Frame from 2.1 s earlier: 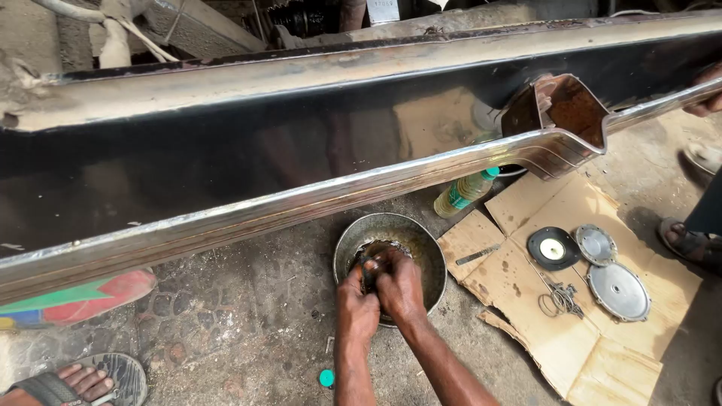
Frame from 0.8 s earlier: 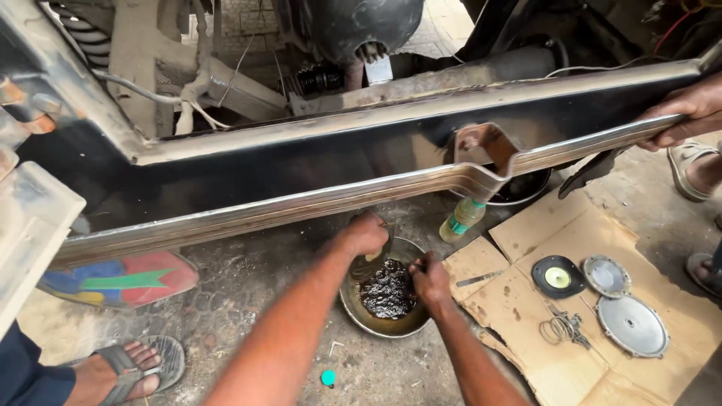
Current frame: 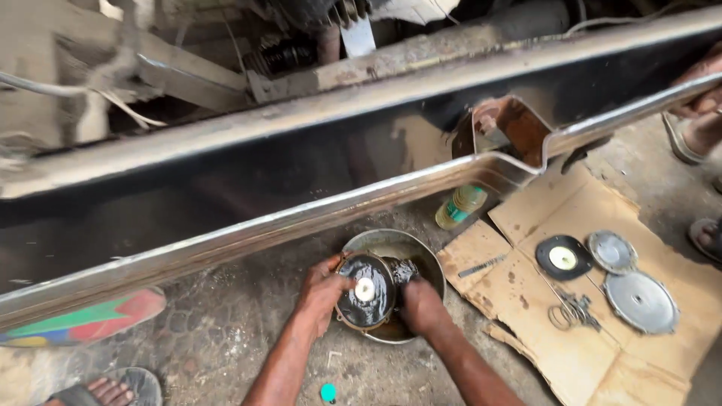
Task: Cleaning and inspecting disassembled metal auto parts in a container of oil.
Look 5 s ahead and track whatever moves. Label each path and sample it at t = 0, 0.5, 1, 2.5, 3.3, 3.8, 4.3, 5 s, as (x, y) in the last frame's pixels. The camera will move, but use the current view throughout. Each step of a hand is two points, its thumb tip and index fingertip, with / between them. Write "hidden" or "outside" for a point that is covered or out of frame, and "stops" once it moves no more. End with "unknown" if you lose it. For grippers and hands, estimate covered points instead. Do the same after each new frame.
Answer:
black rubber diaphragm with metal centre disc: (364, 290) (366, 283) (353, 274) (354, 284) (357, 291) (358, 286) (346, 285) (369, 286)
left hand: (353, 285)/(359, 256) (362, 302)/(359, 253) (353, 304)/(357, 268) (354, 304)/(360, 274) (354, 300)/(357, 281) (365, 304)/(367, 287) (341, 295)/(343, 279) (348, 279)/(354, 273)
right hand: (408, 307)/(409, 297) (365, 291)/(365, 275) (359, 276)/(358, 268) (359, 278)/(364, 265) (366, 260)/(363, 247) (368, 271)/(374, 262) (384, 285)/(391, 272) (389, 267)/(394, 263)

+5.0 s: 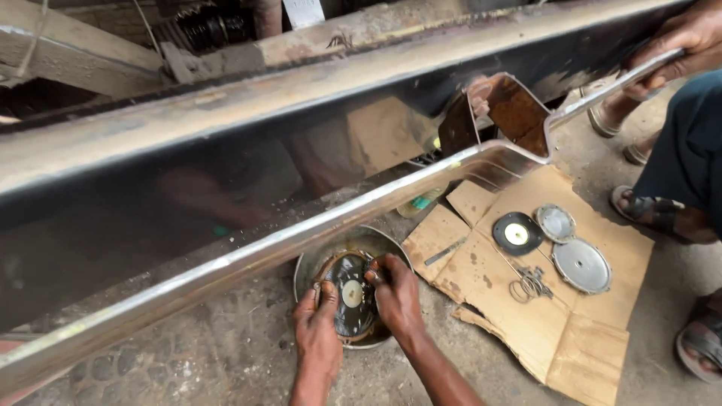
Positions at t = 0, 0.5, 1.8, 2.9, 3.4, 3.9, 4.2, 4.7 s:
black rubber diaphragm with metal centre disc: (351, 294) (327, 275) (332, 265) (355, 285) (351, 273) (359, 280) (355, 269) (362, 276)
left hand: (329, 289)/(335, 282) (292, 269)/(303, 260) (316, 277)/(310, 265) (339, 302)/(340, 272) (332, 289)/(338, 262) (338, 262)/(339, 260) (346, 266)/(352, 265) (354, 260)/(360, 264)
right hand: (370, 274)/(375, 269) (382, 300)/(375, 278) (386, 300)/(381, 284) (361, 266)/(360, 264) (351, 282)/(371, 247) (354, 310)/(377, 257) (343, 299)/(372, 243) (349, 304)/(374, 245)

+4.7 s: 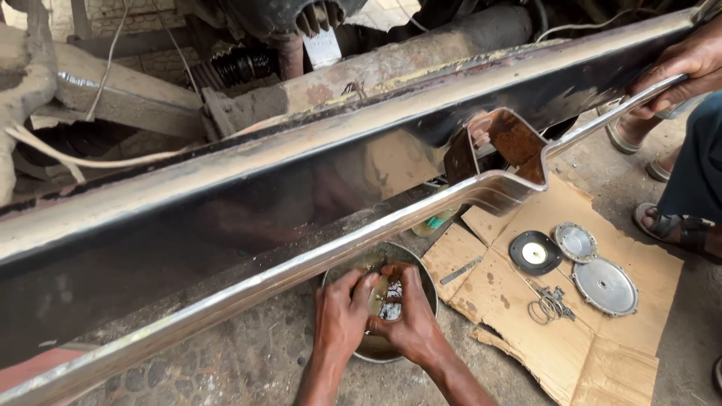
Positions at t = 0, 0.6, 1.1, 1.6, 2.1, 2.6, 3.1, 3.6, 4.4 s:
black rubber diaphragm with metal centre disc: (375, 293) (369, 285) (365, 284) (379, 288) (373, 288) (375, 287) (375, 291) (370, 292) (354, 291)
left hand: (367, 278)/(373, 282) (354, 295)/(356, 280) (348, 284)/(352, 277) (367, 277)/(369, 293) (376, 277)/(376, 294) (369, 284)/(362, 275) (367, 271)/(366, 287) (350, 275)/(356, 278) (347, 312)/(331, 272)
right hand: (362, 321)/(386, 263) (412, 268)/(409, 255) (365, 304)/(382, 263) (365, 313)/(389, 263) (363, 306)/(388, 263) (368, 310)/(389, 261) (366, 325)/(384, 256) (360, 324)/(375, 266) (400, 320)/(392, 303)

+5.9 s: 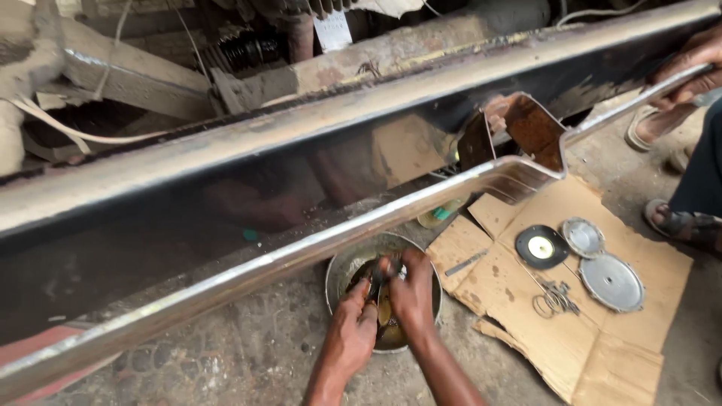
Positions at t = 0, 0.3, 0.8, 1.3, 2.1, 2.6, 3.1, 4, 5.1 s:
black rubber diaphragm with metal centre disc: (377, 295) (373, 298) (369, 304) (368, 298) (376, 308) (345, 289) (369, 299) (364, 284) (371, 290)
left hand: (367, 306)/(364, 280) (361, 306)/(364, 282) (356, 312)/(366, 289) (352, 307)/(354, 280) (369, 314)/(367, 263) (338, 291)/(334, 272) (368, 311)/(374, 282) (362, 305)/(362, 285) (367, 309)/(369, 279)
right hand: (379, 264)/(385, 261) (372, 263)/(382, 261) (369, 267)/(383, 262) (371, 276)/(385, 263) (379, 258)/(386, 250) (395, 267)/(404, 255) (374, 291)/(369, 277) (372, 272)/(380, 264) (379, 269)/(393, 263)

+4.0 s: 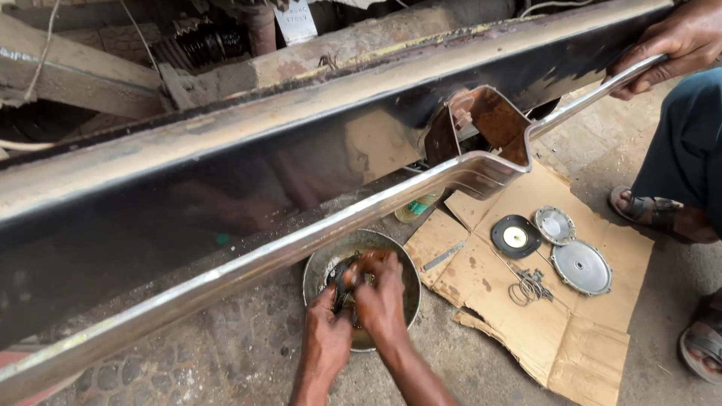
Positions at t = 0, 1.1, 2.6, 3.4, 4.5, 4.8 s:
black rubber diaphragm with metal centre disc: (346, 288) (354, 293) (360, 296) (354, 303) (353, 297) (356, 296)
left hand: (345, 309)/(345, 288) (351, 313)/(352, 282) (353, 308)/(349, 272) (339, 312)/(328, 278) (342, 309)/(352, 270) (345, 307)/(352, 278)
right hand: (354, 275)/(362, 267) (362, 272)/(375, 264) (364, 265)/(362, 262) (393, 238)/(386, 228) (356, 279)/(363, 269) (364, 273)/(363, 269)

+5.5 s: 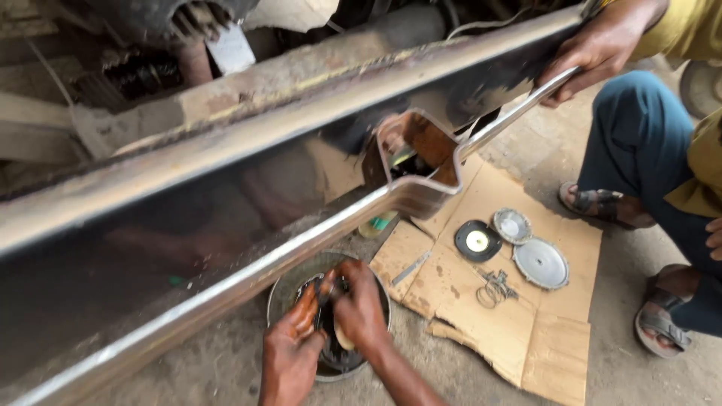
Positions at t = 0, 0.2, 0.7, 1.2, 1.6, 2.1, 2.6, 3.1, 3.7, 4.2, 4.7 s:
black rubber diaphragm with metal centre disc: (333, 321) (324, 313) (327, 315) (314, 325) (310, 307) (328, 312) (325, 304) (333, 313) (321, 319) (305, 320) (312, 304)
left hand: (321, 337)/(312, 288) (323, 334)/(319, 290) (328, 333)/(302, 294) (284, 325)/(282, 307) (299, 320)/(291, 287) (315, 331)/(314, 300) (314, 330)/(315, 291) (317, 335)/(324, 291) (310, 332)/(314, 289) (296, 294)/(285, 284) (294, 305)/(296, 274)
right hand: (332, 288)/(334, 278) (320, 296)/(323, 293) (333, 301)/(329, 293) (351, 293)/(357, 278) (343, 311)/(336, 297) (336, 288)/(335, 288) (331, 297)/(334, 306) (341, 272)/(344, 278) (333, 279)/(336, 278) (346, 325)/(342, 297) (363, 315)/(354, 293)

